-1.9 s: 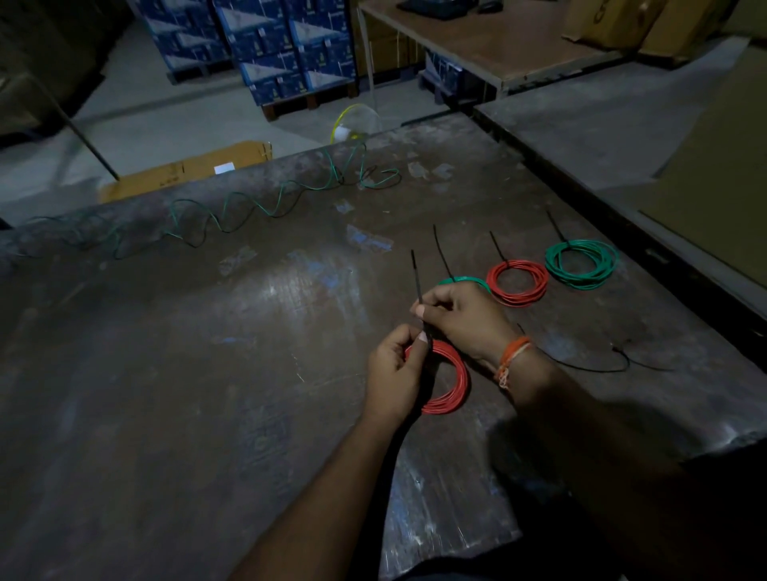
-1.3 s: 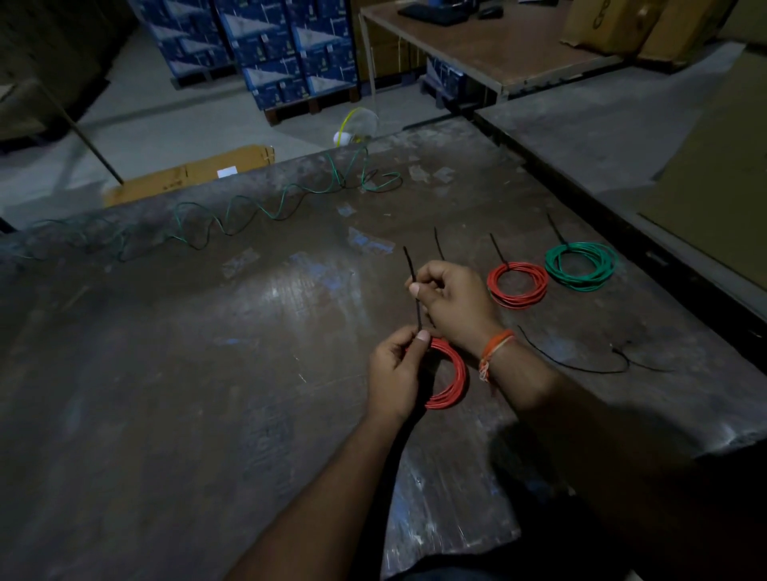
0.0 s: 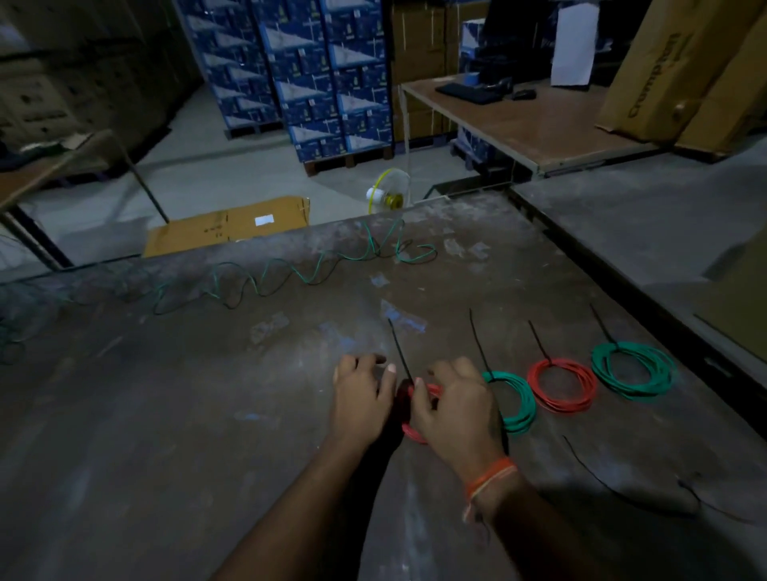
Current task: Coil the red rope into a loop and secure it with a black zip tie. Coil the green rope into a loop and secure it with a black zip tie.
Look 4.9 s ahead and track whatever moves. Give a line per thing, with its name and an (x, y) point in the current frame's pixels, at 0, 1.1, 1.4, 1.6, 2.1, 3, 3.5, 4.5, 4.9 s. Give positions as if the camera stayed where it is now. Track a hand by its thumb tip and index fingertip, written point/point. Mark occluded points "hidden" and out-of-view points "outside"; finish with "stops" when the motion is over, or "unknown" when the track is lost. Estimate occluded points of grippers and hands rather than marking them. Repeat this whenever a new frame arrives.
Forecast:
long green rope: (246, 280) (227, 291) (218, 382) (208, 478) outside (62, 396) (61, 484) hidden outside
left hand: (390, 365)/(385, 360) (225, 294)/(221, 277) (202, 359)/(203, 344) (166, 435)/(180, 421) (60, 493)/(62, 463) (53, 353)/(50, 338) (22, 449)/(46, 435) outside outside
right hand: (421, 384)/(432, 386) (296, 276)/(291, 268) (266, 342)/(254, 333) (266, 393)/(249, 386) (229, 440)/(220, 433) (124, 386)/(112, 386) (138, 442)/(122, 439) unknown

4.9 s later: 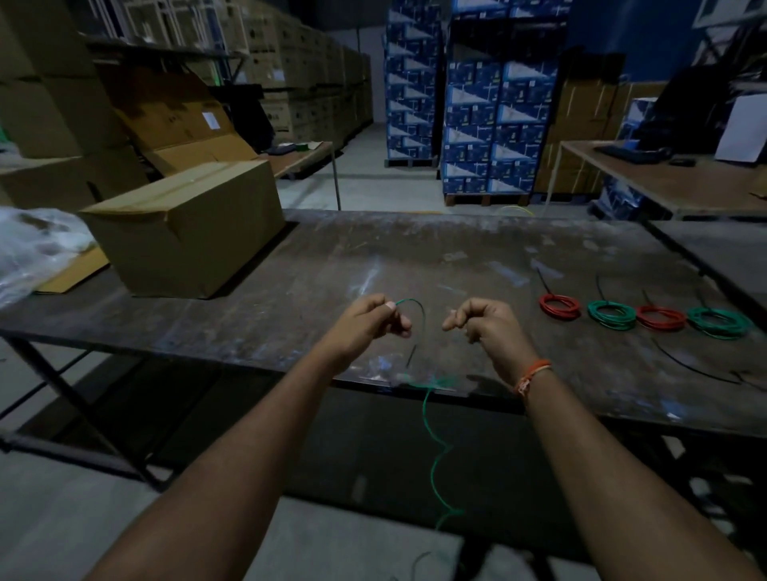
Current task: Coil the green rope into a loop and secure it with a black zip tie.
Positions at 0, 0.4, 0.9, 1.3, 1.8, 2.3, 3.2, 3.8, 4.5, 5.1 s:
long green rope: (421, 323) (431, 323) (411, 294) (372, 324) (362, 386) (383, 365) (341, 341) (349, 352) (414, 341) (414, 327)
left hand: (393, 307)/(399, 318) (419, 299)/(420, 322) (373, 278)/(375, 294) (324, 278)/(352, 281) (355, 316)/(375, 324) (368, 348)/(392, 367) (330, 328)/(337, 339) (334, 332)/(338, 343) (386, 320)/(396, 322) (393, 308)/(398, 308)
right hand: (467, 337)/(458, 327) (432, 325)/(430, 320) (456, 338)/(444, 340) (411, 388)/(428, 401) (374, 404)/(398, 413) (394, 347)/(396, 352) (354, 336)/(355, 337) (361, 334)/(360, 334) (469, 403)/(467, 403) (502, 369)/(497, 371)

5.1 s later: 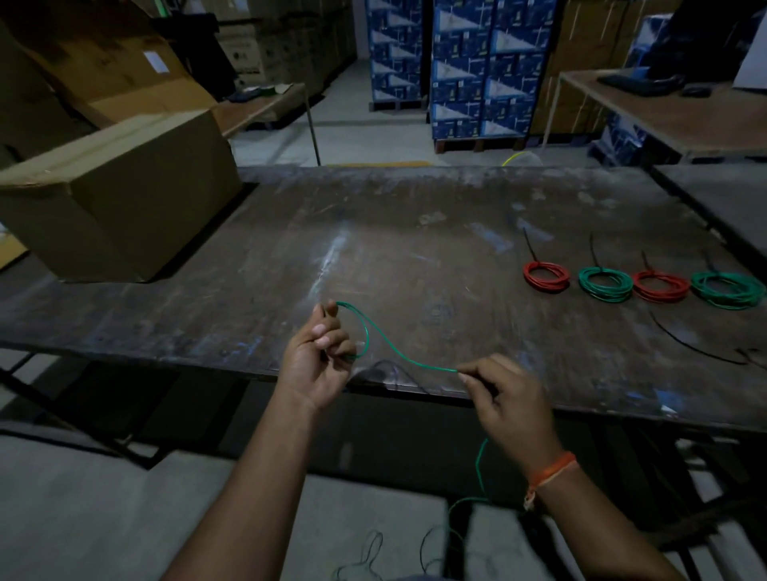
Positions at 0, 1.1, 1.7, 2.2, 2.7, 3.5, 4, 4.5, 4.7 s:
long green rope: (358, 327) (341, 339) (346, 349) (346, 351) (344, 364) (299, 359) (323, 357) (337, 363) (341, 364)
left hand: (330, 304)/(336, 304) (324, 319)/(336, 333) (323, 327)/(328, 334) (329, 337)/(339, 351) (316, 347)/(317, 350) (295, 333)/(308, 342) (323, 346)/(331, 362) (317, 348)/(318, 362) (322, 352)/(324, 360)
right hand: (466, 373)/(461, 375) (346, 311)/(345, 307) (355, 327)/(346, 312) (362, 342)/(352, 347) (367, 371)/(362, 388) (337, 388)/(334, 384) (331, 340)/(325, 331) (346, 345)/(338, 339) (353, 353)/(341, 351)

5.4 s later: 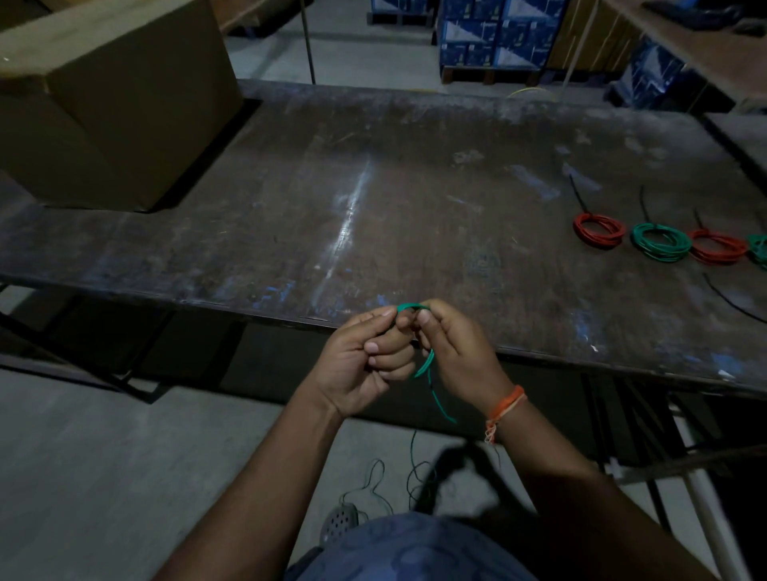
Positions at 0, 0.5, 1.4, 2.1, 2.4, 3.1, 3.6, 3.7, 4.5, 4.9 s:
long green rope: (418, 333) (423, 351) (416, 340) (447, 357) (423, 351) (334, 339) (328, 338) (321, 329) (304, 325) (303, 341)
left hand: (402, 313)/(411, 323) (409, 322)/(426, 349) (380, 326)/(387, 331) (436, 342)/(454, 365) (403, 324)/(417, 349) (315, 315)/(315, 331) (303, 307)/(297, 327) (288, 301)/(280, 317) (298, 303)/(313, 339) (291, 318)/(305, 352)
right hand: (420, 311)/(413, 330) (432, 328)/(433, 352) (506, 404)/(509, 401) (469, 368)/(457, 360) (435, 325)/(431, 316) (353, 315)/(332, 305) (343, 321)/(335, 327) (352, 345)/(347, 346) (315, 341)/(293, 339) (316, 317)/(309, 302)

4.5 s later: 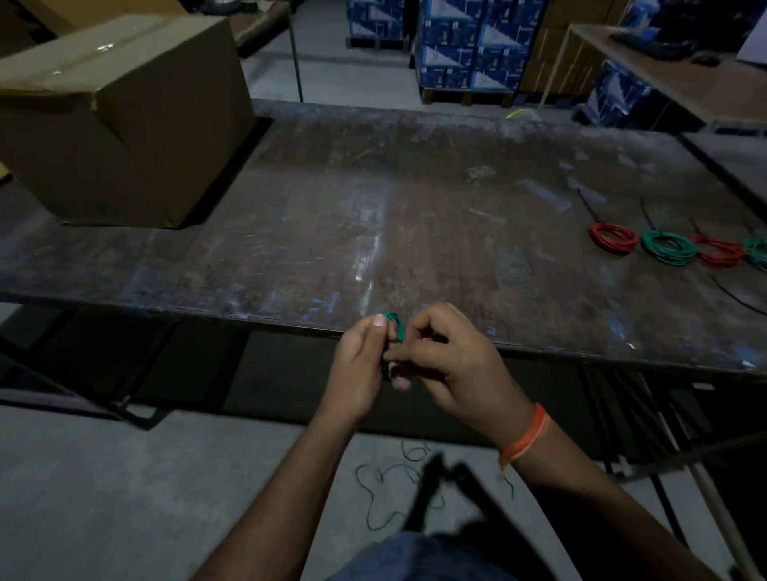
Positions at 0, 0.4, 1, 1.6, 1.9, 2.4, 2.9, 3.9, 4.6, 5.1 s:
long green rope: (393, 332) (398, 347) (447, 360) (559, 383) (529, 373) (506, 362) (499, 363) (477, 362) (447, 359) (483, 372)
left hand: (382, 311)/(395, 346) (385, 324)/(399, 357) (435, 339)/(443, 368) (557, 356)/(554, 384) (544, 355)/(563, 391) (500, 344)/(525, 384) (502, 345)/(519, 382) (457, 343)/(475, 356) (411, 332)/(438, 327) (470, 350)/(486, 346)
right hand: (411, 346)/(389, 345) (410, 323)/(405, 309) (461, 343)/(458, 339) (582, 393)/(583, 392) (593, 396)/(608, 412) (561, 365)/(559, 369) (566, 351)/(558, 366) (510, 420)/(504, 424) (539, 430)/(525, 424) (533, 414)/(521, 398)

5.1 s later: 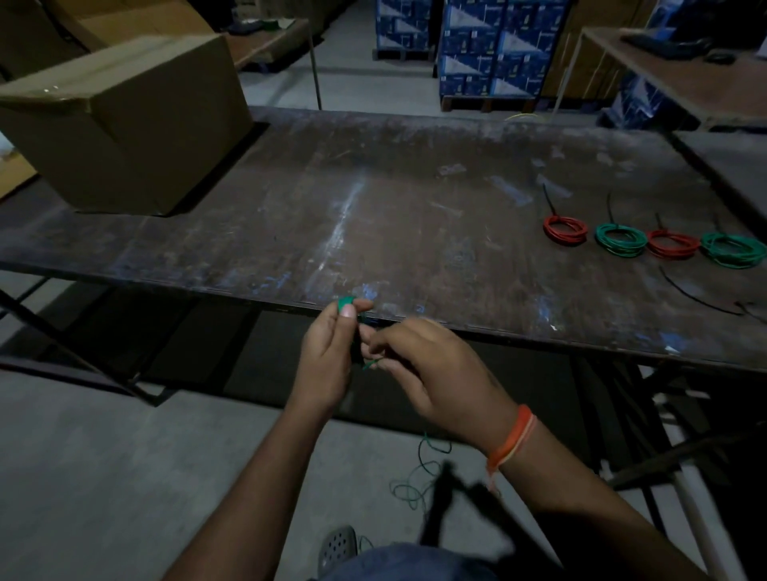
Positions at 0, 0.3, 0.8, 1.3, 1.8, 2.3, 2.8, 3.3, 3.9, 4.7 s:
long green rope: (352, 323) (379, 324) (384, 345) (365, 337) (333, 346) (354, 344) (378, 350) (341, 327) (355, 347) (393, 356)
left hand: (348, 306)/(369, 306) (373, 315)/(383, 334) (361, 320)/(369, 341) (334, 315)/(335, 324) (317, 317)/(332, 329) (352, 328)/(362, 351) (350, 325)/(355, 348) (305, 307)/(305, 320) (345, 325)/(359, 350) (375, 317)/(378, 347)
right hand: (383, 358)/(373, 343) (399, 310)/(392, 307) (391, 330)/(379, 337) (394, 366)/(388, 374) (378, 399)/(373, 394) (374, 348)/(374, 341) (381, 336)/(373, 342) (388, 373)/(387, 368) (367, 351)/(362, 342) (388, 313)/(392, 343)

